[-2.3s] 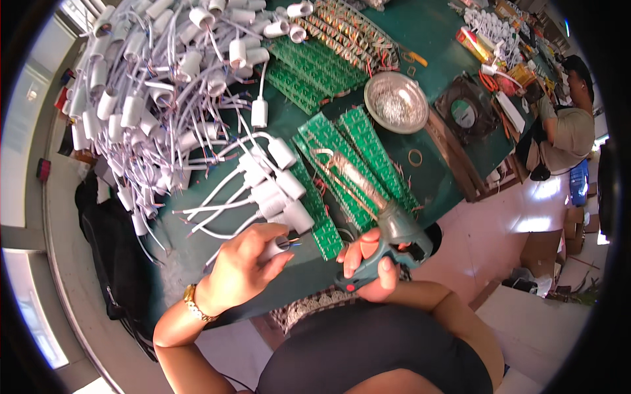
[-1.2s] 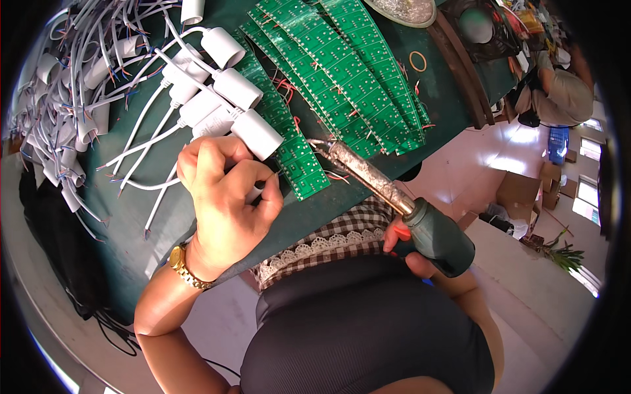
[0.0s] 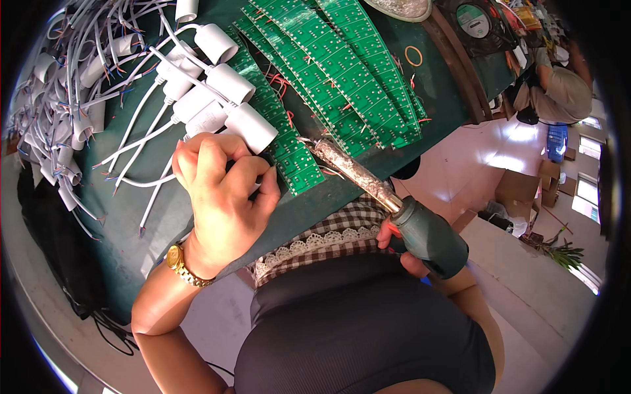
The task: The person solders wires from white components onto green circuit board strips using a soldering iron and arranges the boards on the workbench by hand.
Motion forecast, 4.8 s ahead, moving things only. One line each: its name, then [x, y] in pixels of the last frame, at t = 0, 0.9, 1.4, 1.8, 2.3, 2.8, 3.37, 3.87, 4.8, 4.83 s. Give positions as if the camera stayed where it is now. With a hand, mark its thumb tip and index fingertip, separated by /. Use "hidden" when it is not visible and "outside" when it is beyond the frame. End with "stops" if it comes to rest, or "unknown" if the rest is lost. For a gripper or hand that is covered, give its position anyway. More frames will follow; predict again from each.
soldering gun: [406, 213] [392, 223] [382, 223] [377, 225] [380, 225] [391, 219] [389, 189] [397, 191] [393, 179] [392, 181]
left hand: [260, 174]/[261, 173] [264, 181]/[266, 177] [265, 178]/[265, 174] [268, 176]/[268, 167] [263, 175]/[268, 167] [265, 176]/[266, 164] [272, 199]/[274, 188] outside [107, 192]/[91, 173] [126, 188]/[122, 165]
right hand: [402, 263]/[385, 234] [384, 267]/[378, 236] [376, 266]/[370, 233] [371, 265]/[370, 233] [373, 266]/[370, 237] [380, 263]/[373, 237] [381, 232]/[373, 220] [391, 238]/[379, 206] [388, 223]/[374, 200] [385, 224]/[372, 202]

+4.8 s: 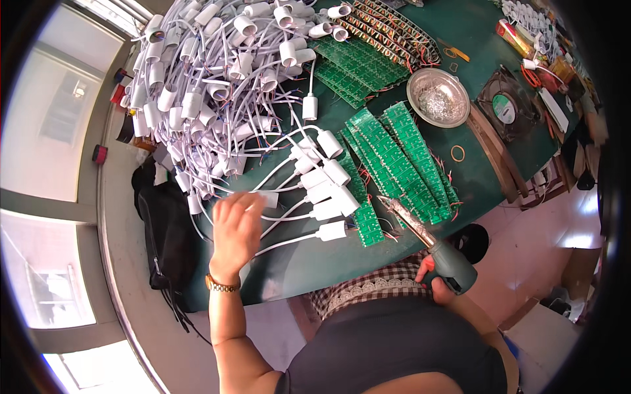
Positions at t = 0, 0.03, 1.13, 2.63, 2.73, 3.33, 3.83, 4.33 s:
soldering gun: [438, 249] [437, 251] [435, 270] [433, 283] [430, 284] [427, 282] [429, 287] [421, 291]
white lamp socket with cable: [265, 200] [267, 201] hidden hidden hidden hidden [345, 253] [344, 251]
left hand: [239, 214]/[235, 198] [253, 216]/[258, 201] [341, 240]/[348, 236] [345, 245]/[352, 239] stops
right hand: [428, 282]/[422, 264] [427, 283]/[421, 266] [431, 301]/[421, 281] [425, 322]/[419, 296] [424, 321]/[418, 296] [423, 317]/[416, 291] [422, 322]/[419, 296] [422, 321]/[422, 301]

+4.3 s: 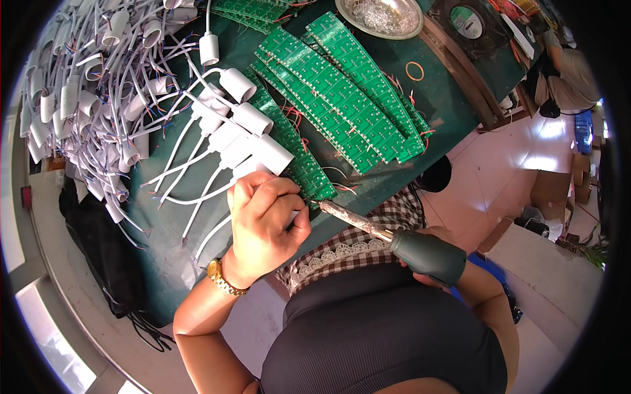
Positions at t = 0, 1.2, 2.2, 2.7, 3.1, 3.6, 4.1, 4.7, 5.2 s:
soldering gun: [399, 241] [412, 234] [408, 234] [397, 236] [417, 226] [411, 227] [413, 223] [416, 224] [399, 231]
white lamp socket with cable: [292, 218] hidden [268, 192] stops
right hand: [409, 277]/[403, 253] [406, 276]/[398, 248] [411, 276]/[401, 246] [413, 273]/[400, 245] [416, 267]/[408, 252] [406, 268]/[400, 246] [410, 264]/[401, 244] [421, 268]/[403, 239] [411, 274]/[397, 249]

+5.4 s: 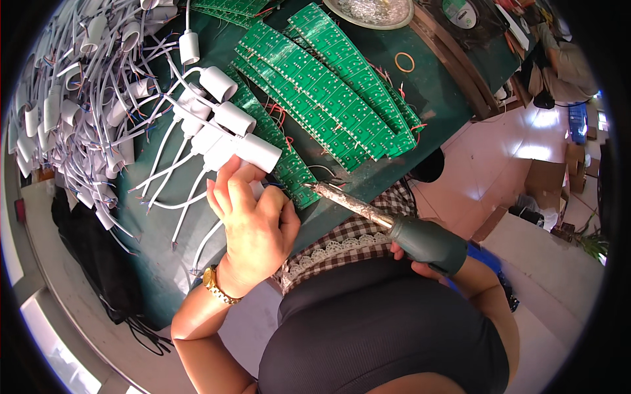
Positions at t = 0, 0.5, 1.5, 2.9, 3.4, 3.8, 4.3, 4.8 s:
soldering gun: [398, 228] [409, 227] [418, 216] [476, 144] [492, 161] [500, 168] [525, 141] [490, 116]
green circuit strip with white sockets attached: [279, 144] [279, 144] [279, 144] [241, 223] hidden hidden hidden hidden
left hand: [284, 206]/[280, 202] [284, 206]/[282, 202] [271, 208]/[270, 207] [175, 210]/[177, 185] unknown
right hand: [406, 269]/[391, 240] [406, 266]/[395, 242] [411, 253]/[402, 241] [476, 190]/[458, 153] [483, 194]/[480, 165] [493, 187]/[489, 167] [521, 165]/[510, 141] [491, 148]/[474, 125]

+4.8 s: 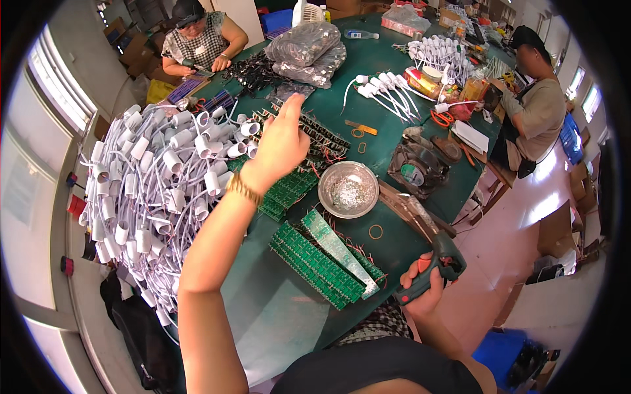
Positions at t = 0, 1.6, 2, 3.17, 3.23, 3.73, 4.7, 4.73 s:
soldering gun: [441, 244] [470, 177] stops
green circuit strip with red wires: [308, 126] [222, 208] [312, 231] [253, 257] [263, 235] [279, 307] [285, 301] [285, 301]
green circuit strip with red wires: hidden hidden [294, 248] [233, 271] [243, 252] [204, 288] [258, 330] [262, 329]
green circuit strip with red wires: hidden hidden [274, 266] [215, 290] [223, 268] [192, 303] [249, 348] [252, 346]
left hand: [306, 137]/[308, 103] [194, 175]/[212, 154] [219, 217]/[221, 198] [268, 282]/[247, 255] [255, 269]/[250, 250] [189, 295]/[192, 284] [269, 343]/[267, 331] [268, 342]/[269, 332]
right hand: [441, 268]/[427, 257] [475, 170]/[472, 188] [330, 257]/[319, 243] [277, 275]/[283, 257] [276, 272]/[288, 255] [289, 314]/[278, 285] [278, 341]/[272, 326] [277, 342]/[271, 326]

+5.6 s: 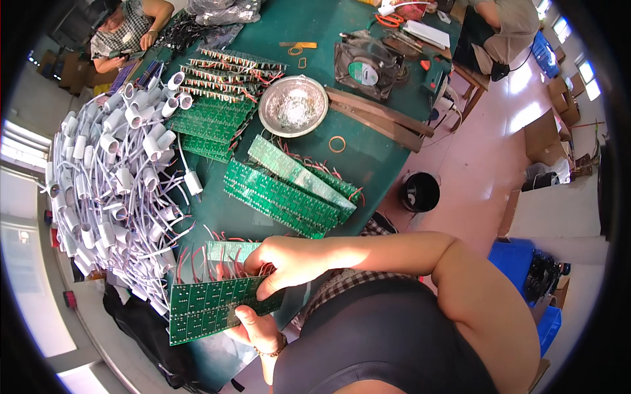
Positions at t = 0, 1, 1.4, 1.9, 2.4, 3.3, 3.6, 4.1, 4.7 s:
green circuit strip with red wires: [246, 252] [246, 252] [246, 252] [246, 252] [246, 252] [247, 240] [235, 231] [265, 202] [289, 210]
green circuit strip with red wires: [222, 294] [241, 295] [217, 289] [220, 286] [231, 278] [214, 266] [214, 266] [256, 263] [270, 267]
green circuit strip with red wires: [219, 321] [224, 318] [205, 311] [211, 304] [236, 308] [237, 277] [236, 277] [234, 277] [243, 288]
green circuit strip with red wires: [301, 175] [301, 175] [301, 175] [301, 175] [301, 175] [301, 175] [301, 175] [301, 175] [302, 147]
left hand: [240, 314]/[209, 277] [251, 300]/[215, 281] [221, 295]/[202, 273] [207, 300]/[204, 284] [212, 298]/[214, 287] [267, 265]/[218, 243] [261, 271]/[209, 245] [293, 280]/[263, 234] [272, 215]/[281, 191]
right hand: [261, 300]/[257, 286] [267, 292]/[265, 280] [252, 288]/[250, 273] [249, 289]/[236, 265] [255, 284]/[237, 267] [276, 272]/[261, 255] [267, 241]/[253, 234] [288, 219]/[273, 189] [311, 180]/[303, 148]

